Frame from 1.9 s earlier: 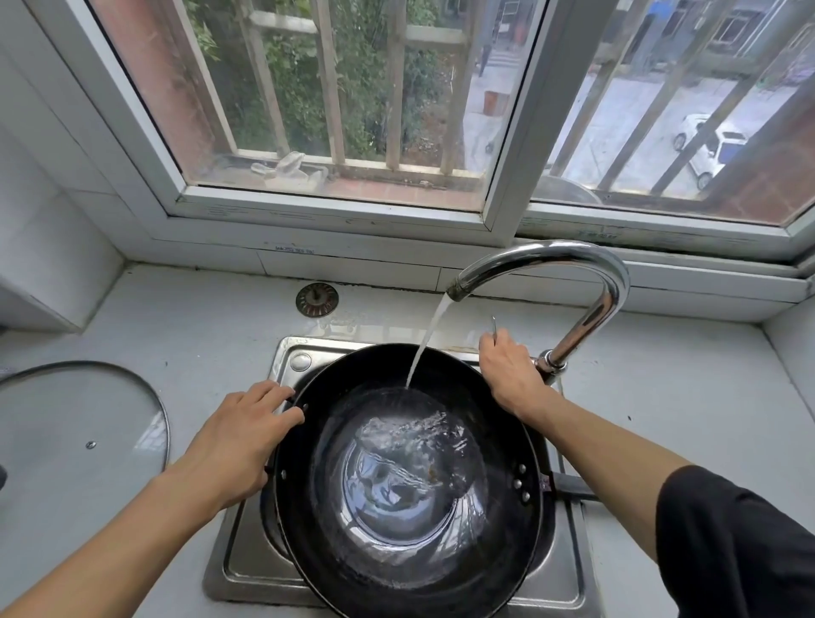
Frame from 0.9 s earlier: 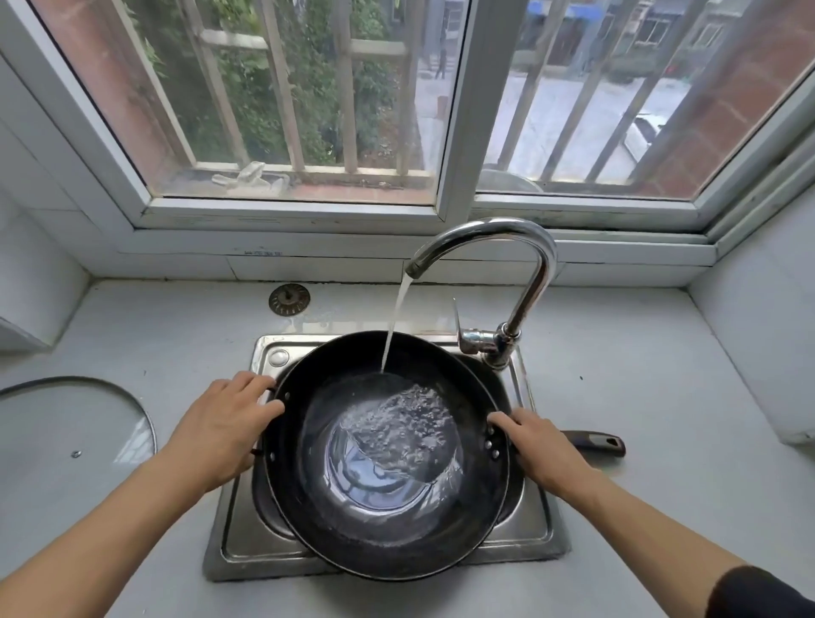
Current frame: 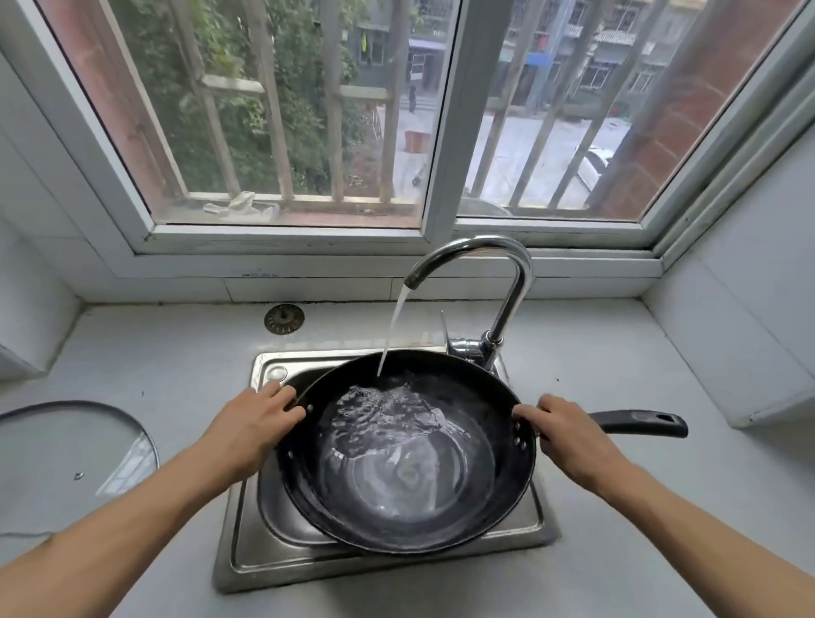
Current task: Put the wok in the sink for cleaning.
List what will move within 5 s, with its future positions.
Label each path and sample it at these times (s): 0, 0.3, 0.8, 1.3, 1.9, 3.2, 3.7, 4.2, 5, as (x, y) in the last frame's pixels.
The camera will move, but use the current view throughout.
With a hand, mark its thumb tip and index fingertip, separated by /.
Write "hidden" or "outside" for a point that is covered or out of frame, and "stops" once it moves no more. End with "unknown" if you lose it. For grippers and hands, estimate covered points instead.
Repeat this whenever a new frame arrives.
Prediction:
black wok with long handle: (406, 452) (422, 446) (437, 437) (450, 429) (461, 412) (432, 358) (428, 341) (398, 342) (331, 337)
left hand: (251, 446)/(281, 428) (273, 443)/(308, 416) (303, 435)/(353, 384) (321, 439)/(365, 388) (327, 436)/(369, 380) (285, 377)/(328, 331) (295, 362)/(321, 307) (253, 361)/(289, 304) (161, 339)/(220, 284)
right hand: (558, 441)/(513, 413) (590, 440)/(541, 411) (616, 431)/(570, 402) (627, 421)/(582, 395) (637, 418)/(589, 394) (570, 404)/(542, 368) (545, 410)/(535, 373) (509, 408)/(500, 374) (437, 402)/(434, 370)

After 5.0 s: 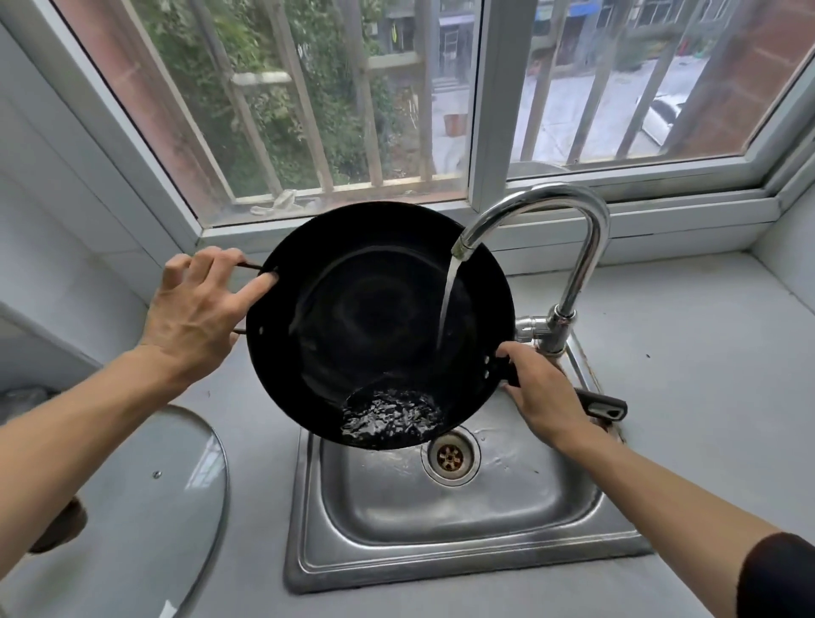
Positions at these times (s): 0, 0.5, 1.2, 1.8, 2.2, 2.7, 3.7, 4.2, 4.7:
black wok with long handle: (379, 325) (367, 322) (320, 360) (318, 324) (328, 345) (356, 399) (392, 432) (430, 433) (472, 420)
left hand: (212, 339)/(261, 278) (193, 339)/(244, 275) (121, 374)/(198, 306) (114, 351)/(185, 282) (138, 375)/(199, 299) (202, 417)/(250, 330) (209, 452)/(266, 409) (267, 458)/(318, 420) (325, 449)/(361, 404)
right hand: (503, 389)/(497, 354) (494, 380)/(487, 345) (456, 390)/(444, 359) (451, 364)/(443, 333) (468, 365)/(456, 333) (502, 391)/(478, 355) (543, 386)/(511, 355) (596, 375)/(555, 351) (666, 362)/(612, 337)

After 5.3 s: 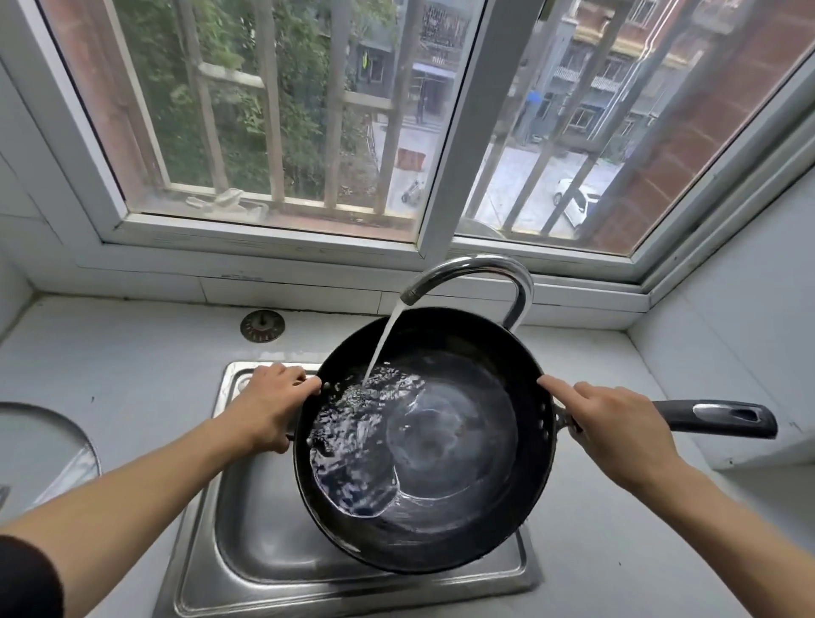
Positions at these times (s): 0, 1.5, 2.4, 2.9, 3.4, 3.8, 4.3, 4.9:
black wok with long handle: (424, 440) (349, 477) (351, 459) (352, 461) (355, 447) (356, 436) stops
left hand: (278, 456)/(313, 395) (145, 452)/(184, 428) (165, 459)/(202, 440) (180, 452)/(194, 436) (202, 438)/(187, 439) (217, 414)/(206, 413) (230, 396)/(211, 402) (223, 405)/(210, 404)
right hand: (593, 438)/(553, 390) (506, 465)/(493, 441) (496, 450)/(490, 428) (493, 453)/(493, 432) (486, 443)/(486, 423) (473, 451)/(476, 430) (466, 448)/(468, 426) (482, 448)/(475, 433)

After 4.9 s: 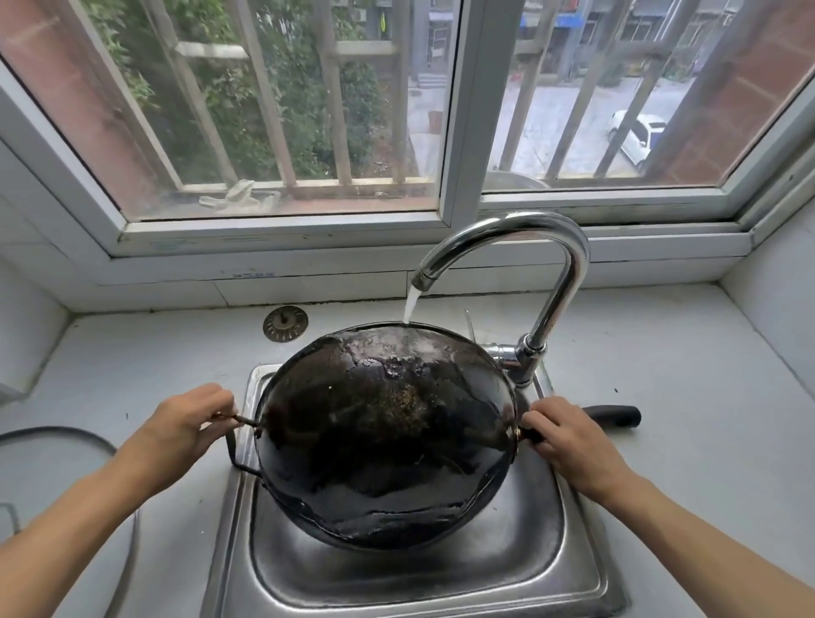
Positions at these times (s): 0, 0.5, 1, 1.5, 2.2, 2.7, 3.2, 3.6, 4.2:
black wok with long handle: (387, 436) (399, 435) (397, 420) (390, 404) (393, 408) (450, 410) (430, 404) (352, 403) (327, 404)
left hand: (238, 420)/(226, 419) (239, 417)/(229, 412) (249, 401)/(236, 401) (241, 384)/(234, 386) (245, 374)/(240, 377) (304, 359)/(299, 357) (277, 361)/(276, 356) (193, 389)/(195, 388) (159, 402)/(161, 396)
right hand: (540, 443)/(529, 427) (546, 448)/(534, 431) (550, 440)/(528, 412) (549, 418)/(520, 364) (548, 424)/(523, 363) (610, 450)/(592, 383) (595, 431)/(573, 366) (521, 392)/(491, 337) (494, 390)/(462, 332)

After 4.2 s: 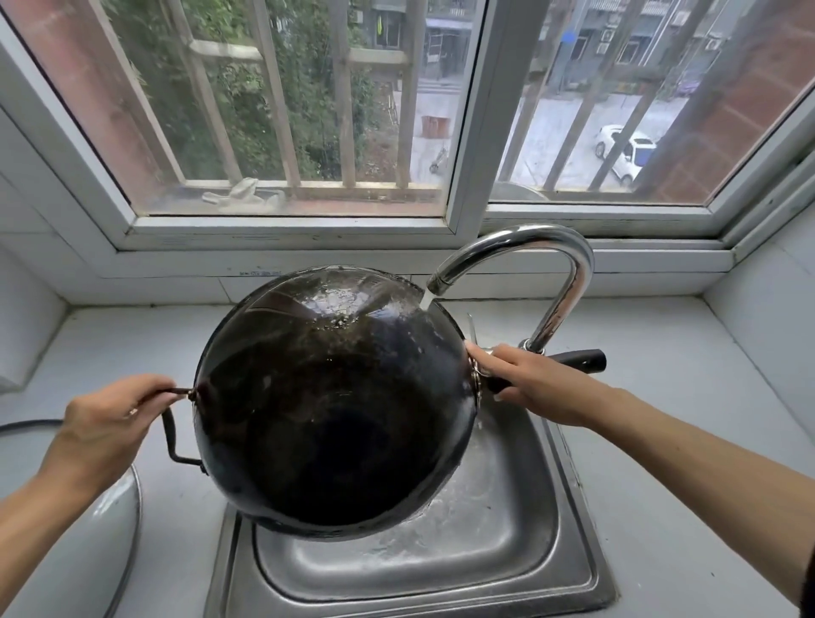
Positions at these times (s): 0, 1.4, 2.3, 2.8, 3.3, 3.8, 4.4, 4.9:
black wok with long handle: (335, 403) (383, 516) (393, 510) (391, 500) (388, 425) (386, 420) (419, 394) (445, 394)
left hand: (166, 397)/(169, 391) (200, 503)/(183, 497) (235, 523)/(266, 412) (233, 519)/(277, 408) (250, 440)/(252, 398) (238, 441)/(244, 402) (279, 397)/(287, 365) (308, 370)/(323, 341)
right hand: (495, 392)/(468, 335) (559, 480)/(533, 437) (545, 492)/(517, 428) (544, 488)/(506, 411) (537, 443)/(523, 379) (532, 453)/(507, 402) (550, 443)/(539, 399) (568, 467)/(562, 418)

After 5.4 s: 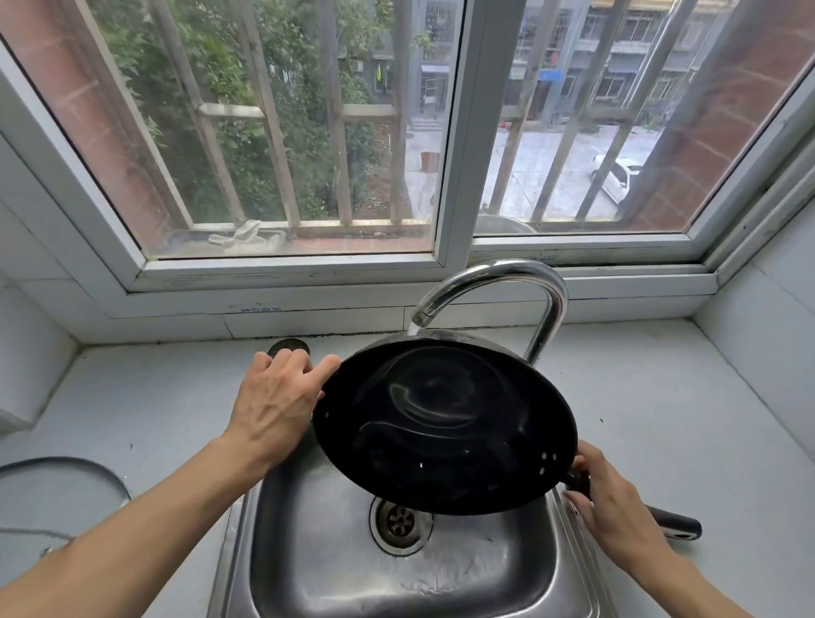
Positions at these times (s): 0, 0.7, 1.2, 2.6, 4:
black wok with long handle: (443, 423) (384, 424) (346, 420) (410, 423) (420, 454)
left hand: (309, 397)/(324, 371) (244, 456)/(247, 419) (209, 463)/(205, 439) (265, 438)/(268, 406) (279, 442)/(287, 416)
right hand: (566, 497)/(563, 443) (531, 448)/(509, 402) (501, 415)/(473, 373) (555, 461)/(537, 409) (565, 477)/(552, 408)

